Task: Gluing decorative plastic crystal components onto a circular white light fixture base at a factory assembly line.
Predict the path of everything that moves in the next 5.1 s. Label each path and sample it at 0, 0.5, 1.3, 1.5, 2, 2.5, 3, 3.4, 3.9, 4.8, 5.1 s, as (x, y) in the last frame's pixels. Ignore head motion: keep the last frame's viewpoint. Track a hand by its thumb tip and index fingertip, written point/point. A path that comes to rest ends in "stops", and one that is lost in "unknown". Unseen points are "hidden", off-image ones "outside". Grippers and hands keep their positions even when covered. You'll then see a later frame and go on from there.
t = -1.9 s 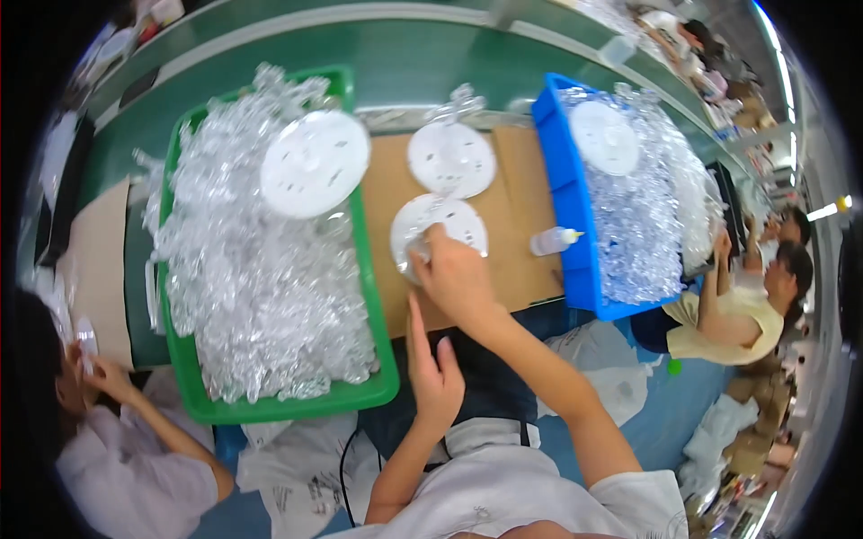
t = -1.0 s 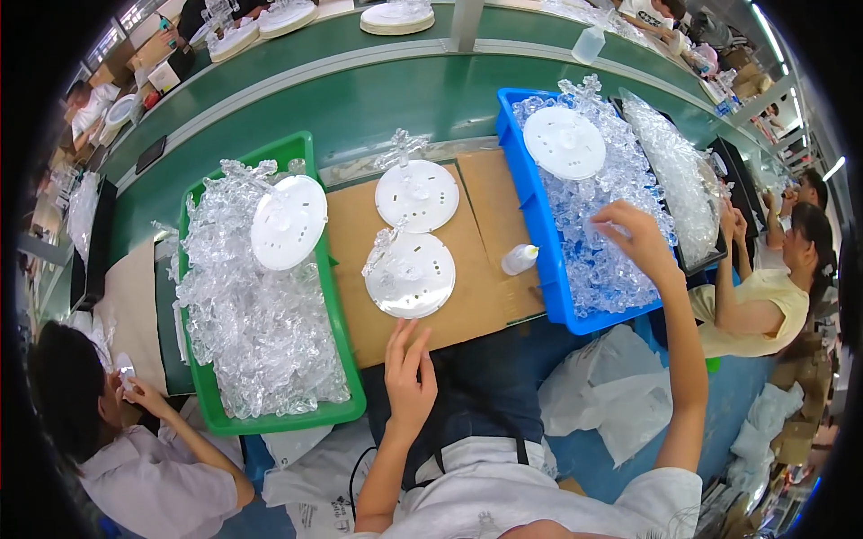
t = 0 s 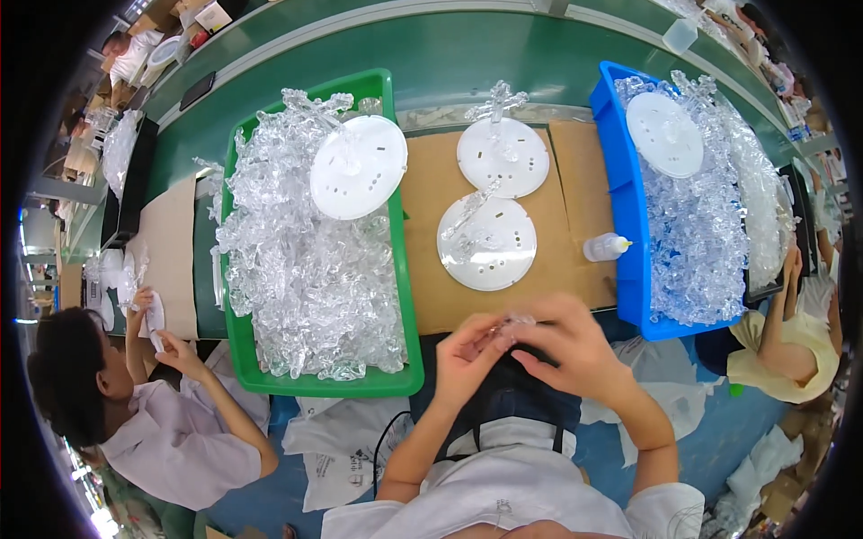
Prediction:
small glue bottle with yellow nozzle: (605, 247) (605, 247) (605, 247) (587, 246) (563, 318) (562, 311) (560, 313) (558, 320) (555, 320) (545, 312) (549, 312)
white round base with crystal cross: (487, 243) (487, 243) (487, 243) (487, 243) (501, 241) (501, 240) (502, 237) stops
clear plastic crystal figurine: (514, 327) (501, 266) (513, 258) stops
left hand: (505, 341)/(507, 311) (469, 305)/(463, 282) (487, 311)/(479, 274) (505, 313)/(499, 278) (503, 310)/(507, 274) (508, 308)/(510, 271) (515, 306)/(514, 266) (501, 299)/(527, 263) (500, 298)/(526, 262) (479, 282)/(480, 254) (486, 285)/(490, 262)
right hand: (524, 337)/(516, 319) (505, 273)/(512, 261) (573, 280)/(610, 257) (572, 266)/(598, 248) (548, 331)/(562, 309) (546, 322)/(559, 302) (541, 323)/(556, 305) (541, 332)/(554, 311) (538, 331)/(551, 311) (529, 325)/(541, 305) (534, 324)/(546, 304)

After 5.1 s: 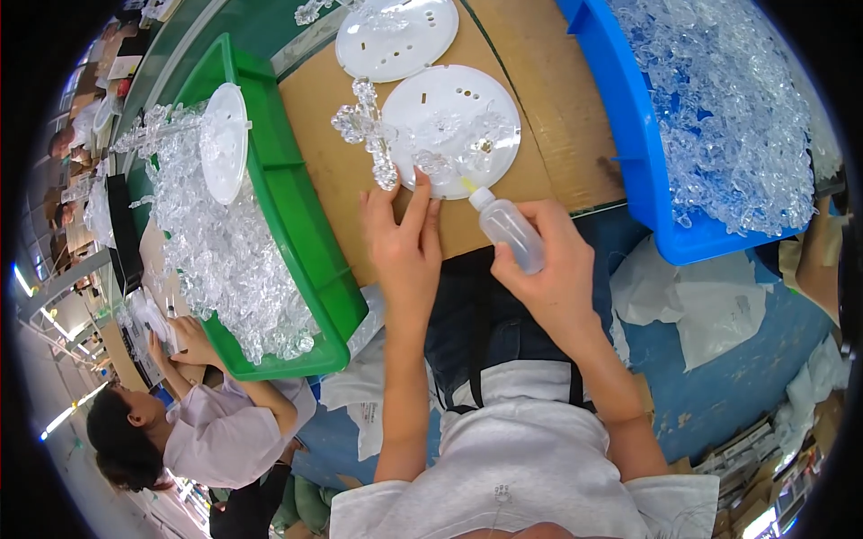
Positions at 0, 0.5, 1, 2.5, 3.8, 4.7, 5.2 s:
small glue bottle with yellow nozzle: (508, 230) (538, 242) (519, 248) (572, 158) (568, 102) stops
white round base with crystal cross: (449, 132) (466, 129) (466, 129) (463, 127) outside hidden hidden
white round base with crystal cross: hidden hidden hidden (205, 26) (205, 26) (270, 156) (262, 233)
left hand: (435, 203)/(426, 174) (462, 205)/(457, 169) (448, 213)/(455, 172) (443, 222)/(443, 178) (457, 221)/(439, 180) (433, 220)/(407, 187) (474, 216)/(458, 183)
right hand: (505, 245)/(516, 213) (533, 257)/(544, 225) (515, 261)/(526, 231) (549, 184)/(586, 142) unknown

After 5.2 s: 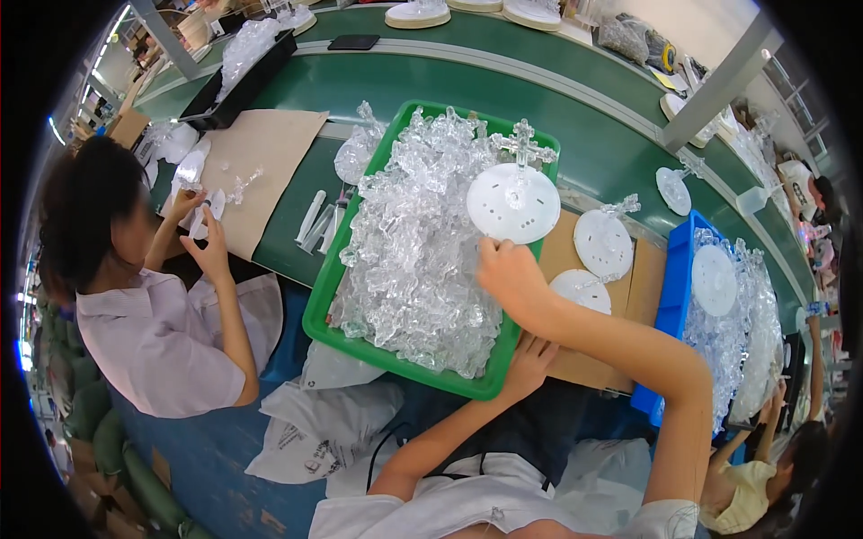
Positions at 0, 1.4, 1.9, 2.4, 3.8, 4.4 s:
white round base with crystal cross: (580, 295) (580, 295) (580, 295) (558, 317) (564, 323) (564, 323)
clear plastic crystal ornament: hidden (592, 351) (563, 346) (563, 345) (552, 333) (552, 333)
left hand: (548, 361)/(557, 338) (536, 375)/(539, 347) (538, 383)/(546, 361) (539, 386)/(550, 362) (520, 367)/(534, 348) (522, 372)/(539, 352)
right hand: (500, 278)/(498, 272) (596, 358)/(587, 343) (559, 355)/(572, 345) (556, 355)/(570, 347) (688, 355)/(690, 344) (649, 370)/(654, 371)

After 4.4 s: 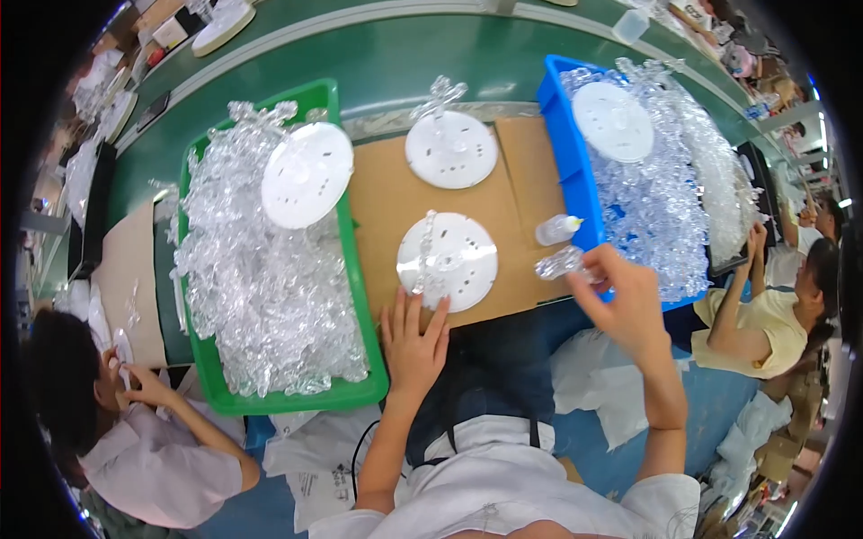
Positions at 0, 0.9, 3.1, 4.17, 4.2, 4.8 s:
small glue bottle with yellow nozzle: (557, 229) (557, 229) (489, 338) (508, 340) stops
white round base with crystal cross: (446, 261) (446, 261) hidden (465, 260) stops
clear plastic crystal figurine: (560, 264) (478, 272) (493, 270) stops
left hand: (441, 327)/(446, 299) (471, 332)/(463, 300) unknown
right hand: (574, 269)/(584, 264) (484, 274)/(501, 265) (480, 355)/(492, 318) (502, 357)/(511, 321) stops

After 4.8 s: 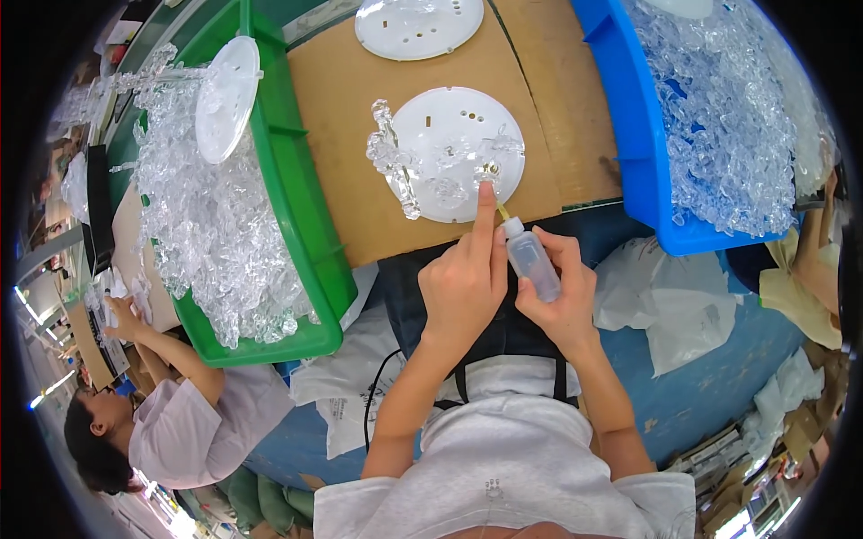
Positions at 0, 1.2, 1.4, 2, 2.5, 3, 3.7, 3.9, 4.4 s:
small glue bottle with yellow nozzle: (531, 261) (520, 272) (521, 270) (551, 247) (542, 263) (513, 256) (500, 274) (491, 274) (498, 269)
left hand: (493, 232)/(484, 183) (491, 228)/(487, 185) (499, 229)/(489, 185) (498, 231)/(488, 185) (482, 245)/(476, 205) (441, 213)/(413, 174) (435, 209)/(423, 175) (436, 207)/(423, 173) (433, 200)/(425, 169)
right hand: (518, 280)/(537, 232) (497, 285)/(522, 242) (491, 281)/(520, 236) (543, 268)/(557, 221) (536, 281)/(547, 231) (504, 279)/(520, 237) (493, 294)/(508, 253) (484, 293)/(499, 252) (491, 285)/(507, 249)

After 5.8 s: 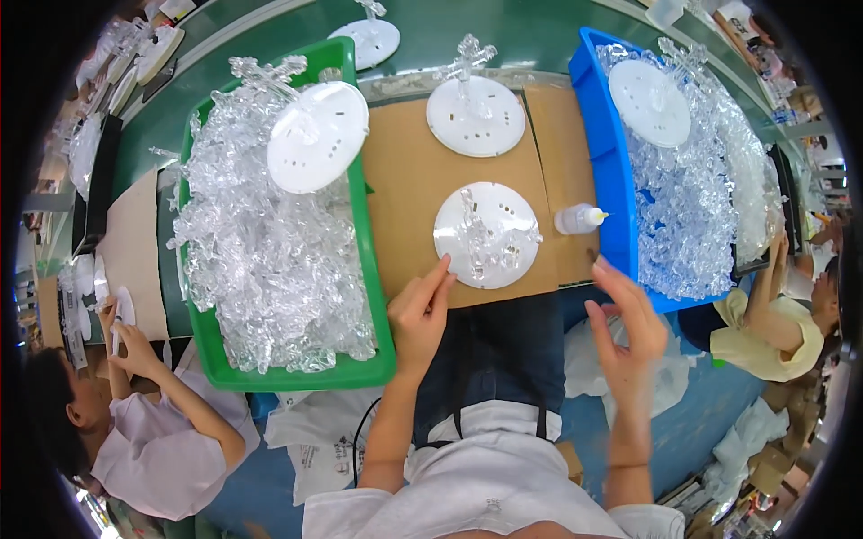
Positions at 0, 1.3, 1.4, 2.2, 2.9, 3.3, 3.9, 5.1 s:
white round base with crystal cross: (487, 234) (529, 13) (529, 13) (529, 13) (529, 13) (529, 13) hidden hidden
white round base with crystal cross: (365, 43) (478, 14) outside (476, 227) (474, 236) (474, 251) (479, 249) (482, 249)
clear plastic crystal ornament: hidden hidden hidden hidden (487, 243) (518, 261) (461, 269) (509, 256)
left hand: (449, 277)/(445, 255) (469, 271)/(465, 252) (469, 272)/(465, 255) (488, 291)/(474, 257) (495, 310)/(489, 283) (487, 317)/(484, 287) (480, 316)/(482, 284) (476, 309)/(487, 277)
right hand: (582, 303)/(582, 270) outside outside (283, 244)/(307, 216) (507, 238)/(478, 226) (546, 248)/(526, 239) (485, 285)/(468, 267) (519, 263)/(513, 231)

